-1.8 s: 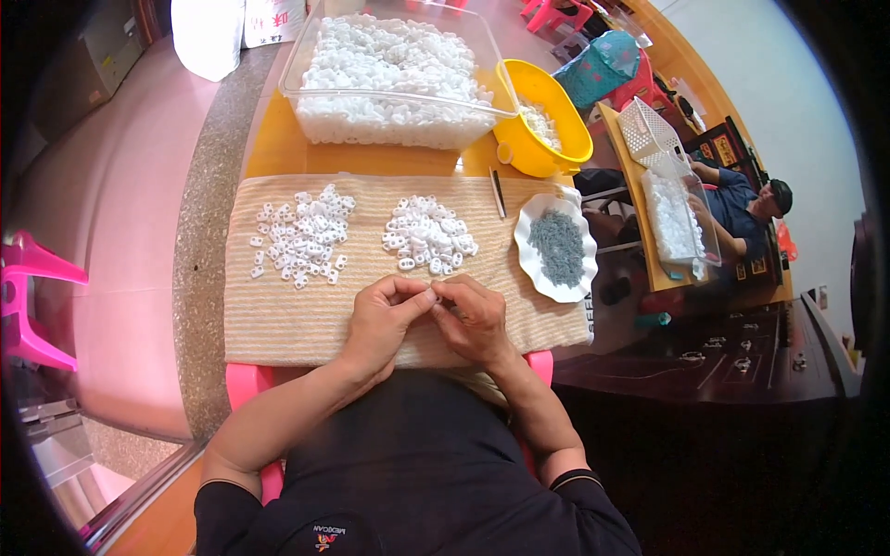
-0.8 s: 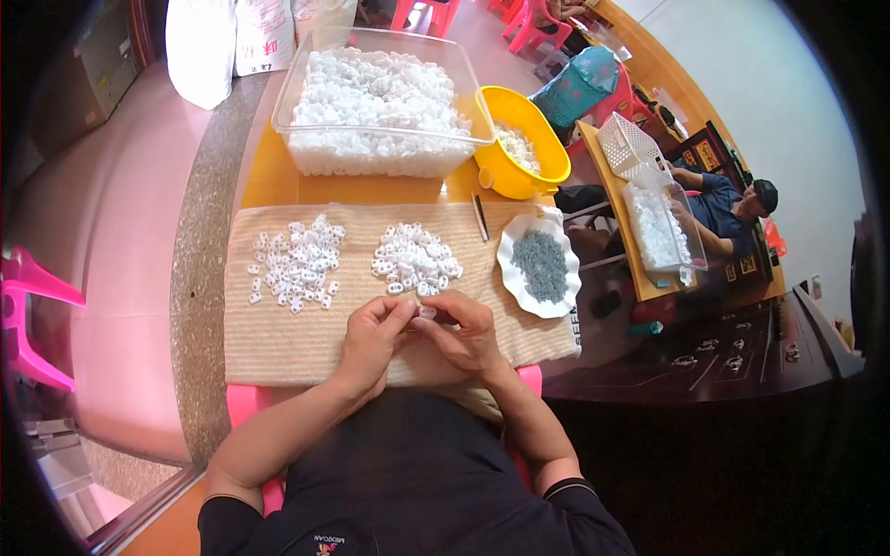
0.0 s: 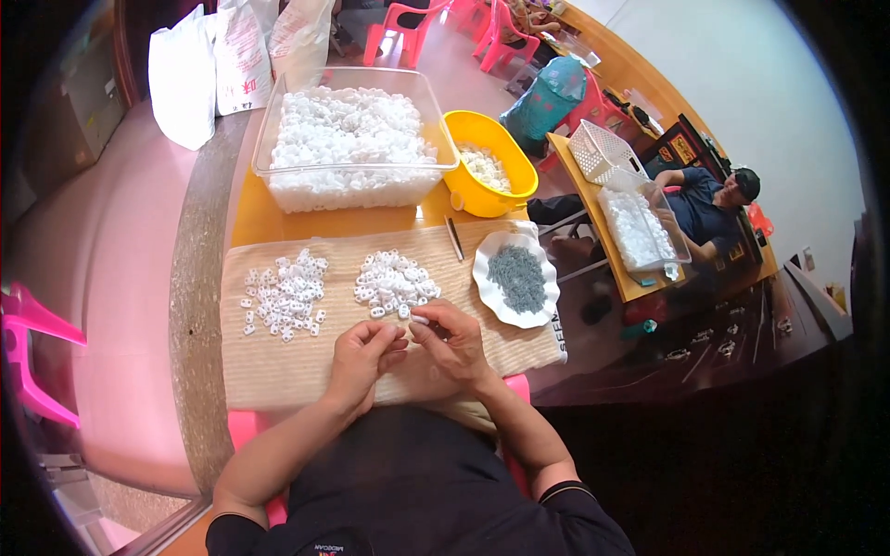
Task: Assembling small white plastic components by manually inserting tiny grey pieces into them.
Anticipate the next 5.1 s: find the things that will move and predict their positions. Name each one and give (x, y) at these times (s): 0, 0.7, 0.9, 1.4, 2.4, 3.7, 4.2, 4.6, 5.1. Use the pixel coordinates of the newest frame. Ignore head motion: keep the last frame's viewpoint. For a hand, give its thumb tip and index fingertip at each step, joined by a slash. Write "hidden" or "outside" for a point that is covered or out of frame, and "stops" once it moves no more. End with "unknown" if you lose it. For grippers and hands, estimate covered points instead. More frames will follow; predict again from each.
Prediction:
small white plastic component: (419, 320) (568, 194) hidden hidden hidden hidden hidden hidden hidden
tiny grey piece: hidden hidden hidden hidden (514, 292) (436, 347) (433, 355) (430, 354) (424, 351)
left hand: (389, 326)/(395, 330) (391, 329)/(394, 332) (395, 330)/(398, 331) (397, 331)/(400, 331) (401, 334)/(403, 334) (422, 350)/(431, 345) (424, 353)/(434, 359) (422, 351)/(432, 361) (416, 347)/(425, 355)
right hand: (415, 327)/(414, 312) (555, 201)/(566, 183) (536, 177)/(543, 167) (518, 282)/(516, 277) (512, 293)/(512, 287) (445, 348)/(445, 343) (434, 362)/(433, 354) (431, 361)/(432, 355) (429, 351)/(428, 351)

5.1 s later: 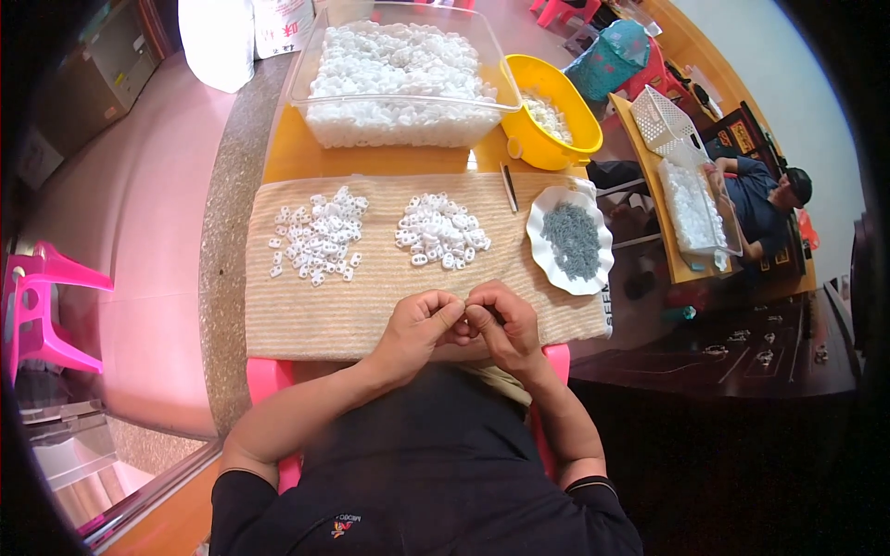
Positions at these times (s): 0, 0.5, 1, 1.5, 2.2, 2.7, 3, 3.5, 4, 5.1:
white two-hole plastic cap: (475, 332) (475, 332) (475, 332) (475, 332) (475, 332) (475, 332) (474, 332) (478, 310) hidden hidden
white plastic base piece: hidden hidden hidden hidden hidden hidden hidden (436, 284) (458, 307) (453, 307)
left hand: (459, 302)/(467, 312) (459, 293)/(459, 297) (555, 257)/(556, 250) (496, 235)/(498, 228) (479, 249)/(483, 242) (497, 244)/(503, 239) (461, 276)/(462, 268) (433, 286)/(436, 272) (448, 304)/(453, 298) (447, 309)/(451, 301)
right hand: (471, 308)/(471, 308) (488, 320)/(484, 320) (500, 324)/(497, 324) (500, 326)/(497, 323) (497, 329)/(496, 325) (503, 322)/(501, 317) (489, 335)/(491, 329) (486, 327)/(488, 321) (471, 315)/(476, 305) (464, 307)/(461, 301)

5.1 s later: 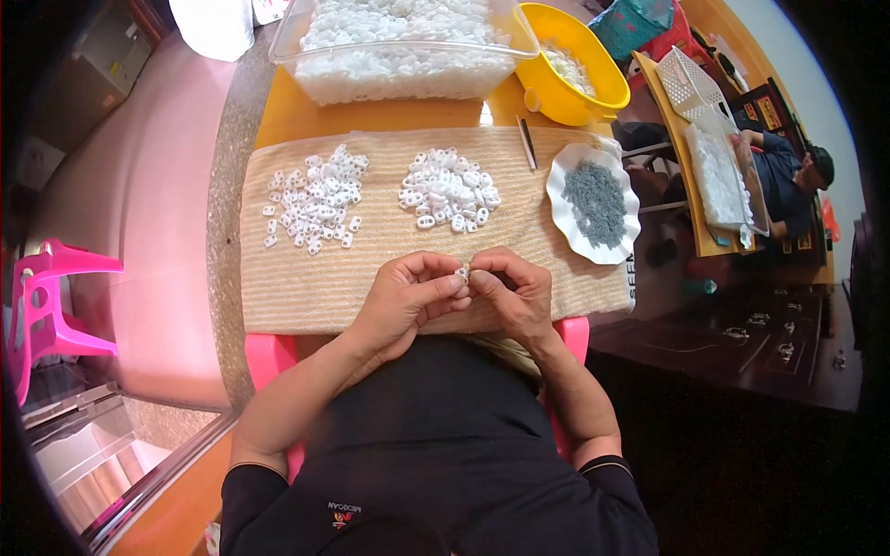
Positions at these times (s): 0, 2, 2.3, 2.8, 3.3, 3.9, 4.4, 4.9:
white plastic base piece: (462, 275) hidden hidden hidden (175, 538) (431, 284) (448, 286) (448, 289)
tiny grey piece: (470, 274) hidden hidden hidden hidden (476, 275) (459, 287) (455, 286)
black cable: hidden (220, 510) (130, 437) (115, 435) (220, 517) hidden hidden hidden
right hand: (474, 275)/(471, 268) (483, 265)/(478, 260) (482, 266)/(479, 263) (486, 265)/(482, 265) (489, 266)/(484, 268) (481, 276)/(476, 274) (466, 288)/(460, 284) (463, 286)/(457, 284)

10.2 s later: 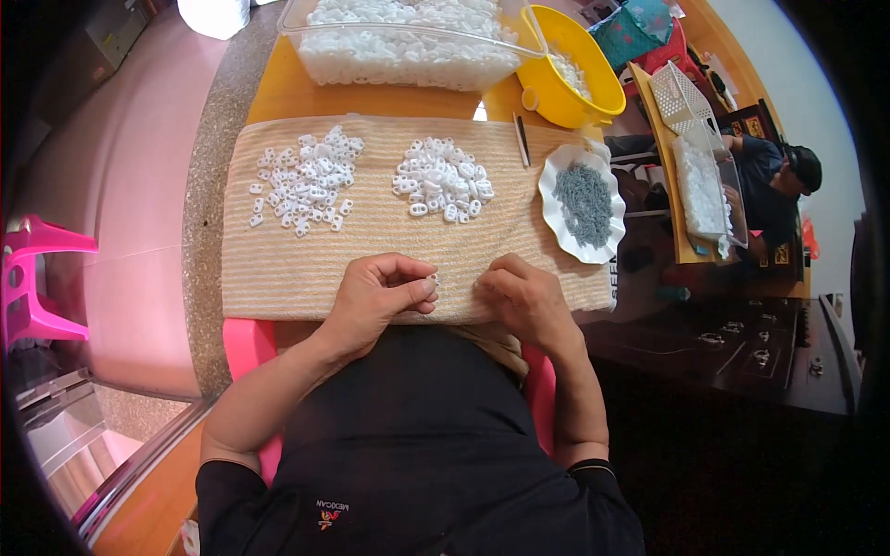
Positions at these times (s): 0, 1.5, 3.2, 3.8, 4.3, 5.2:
white plastic base piece: (432, 281) (435, 286) hidden (441, 293) (444, 294) (451, 292)
right hand: (488, 295)/(487, 282) (489, 305)/(482, 292) (464, 292)/(455, 271) (460, 297)/(451, 274) stops

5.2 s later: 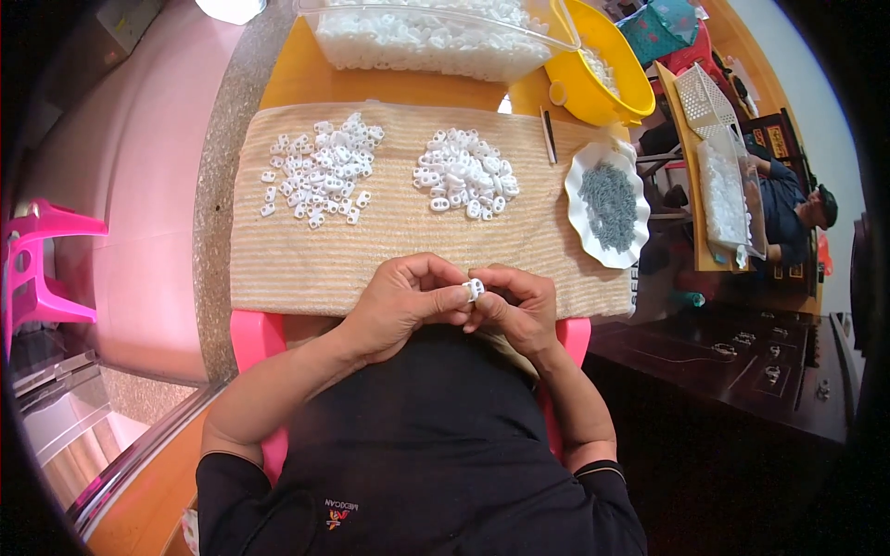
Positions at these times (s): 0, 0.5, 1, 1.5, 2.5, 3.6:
white two-hole plastic cap: (476, 289) (473, 289) (470, 297) (467, 299) (650, 106) hidden
white plastic base piece: (470, 292) (469, 292) (469, 298) (465, 300) (650, 106) hidden
right hand: (478, 297)/(468, 275) (471, 298)/(468, 277) (466, 307)/(466, 288) (463, 312)/(461, 284) (647, 111)/(653, 101) unknown

